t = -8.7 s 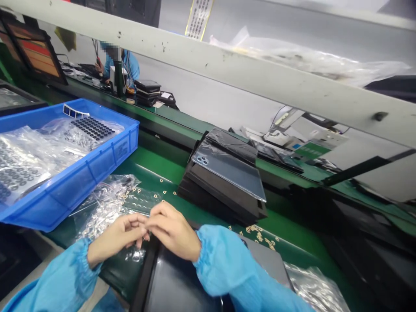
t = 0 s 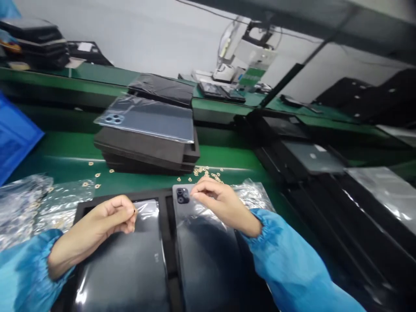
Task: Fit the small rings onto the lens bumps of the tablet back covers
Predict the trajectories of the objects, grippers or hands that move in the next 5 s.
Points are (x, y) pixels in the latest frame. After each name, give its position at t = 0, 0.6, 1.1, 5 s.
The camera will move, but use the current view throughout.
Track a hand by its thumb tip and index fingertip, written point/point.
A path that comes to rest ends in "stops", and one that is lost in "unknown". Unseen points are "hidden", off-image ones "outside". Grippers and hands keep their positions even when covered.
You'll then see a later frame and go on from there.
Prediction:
small lens ring: (191, 196) (201, 189) (206, 185) hidden
left hand: (137, 207)/(131, 220) (185, 198)/(188, 199) (179, 207)/(187, 197) unknown
right hand: (192, 193)/(191, 199) (203, 188)/(201, 190) (208, 184)/(205, 186) (187, 192)/(186, 199)

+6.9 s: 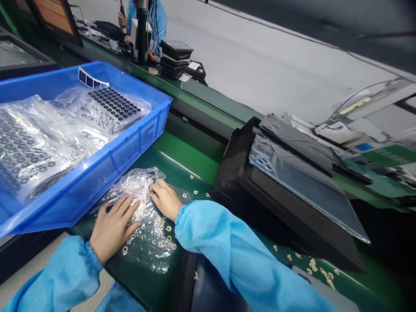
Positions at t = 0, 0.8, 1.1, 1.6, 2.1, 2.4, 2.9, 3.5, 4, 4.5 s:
grey tablet back cover with clear film: (320, 291) (320, 291) (320, 291) (320, 291) (320, 291) (320, 291) (320, 291) (320, 291) (320, 291) outside
small lens ring: hidden (151, 191) (161, 211) (208, 299) outside outside outside (344, 290) (349, 304) hidden
left hand: (137, 218)/(141, 202) (137, 217)/(143, 197) (136, 216)/(142, 200) (206, 292)/(197, 290) outside (195, 243)/(175, 242) (326, 282)/(302, 262) (335, 282)/(315, 277) (359, 295)/(334, 284) outside
right hand: (152, 195)/(149, 195) (148, 194)/(149, 192) (143, 192)/(146, 187) (214, 308)/outside outside outside outside (342, 292)/(347, 300) outside/(411, 303) outside

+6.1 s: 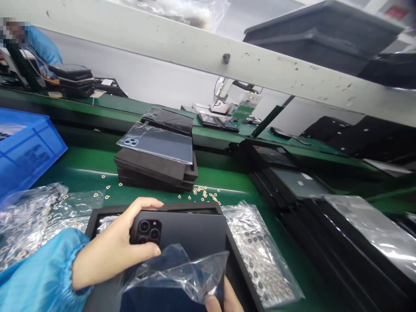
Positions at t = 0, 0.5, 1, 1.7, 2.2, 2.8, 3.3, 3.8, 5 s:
grey tablet back cover with clear film: (177, 265) (173, 266) (172, 271) (170, 273) (170, 274) (172, 274) (171, 275) (170, 276) (165, 273)
left hand: (152, 244)/(156, 206) (155, 243)/(157, 212) (149, 210)/(158, 210) (150, 207)/(159, 211) (149, 206)/(158, 211) (147, 206)/(158, 211) (150, 207)/(159, 210) (149, 206)/(158, 211) (149, 228)/(152, 217)

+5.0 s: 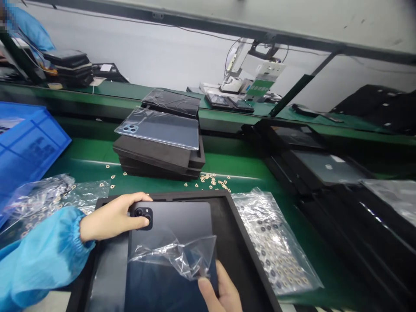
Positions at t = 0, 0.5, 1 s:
left hand: (150, 219)/(153, 206) (145, 228)/(160, 202) (149, 204)/(153, 205)

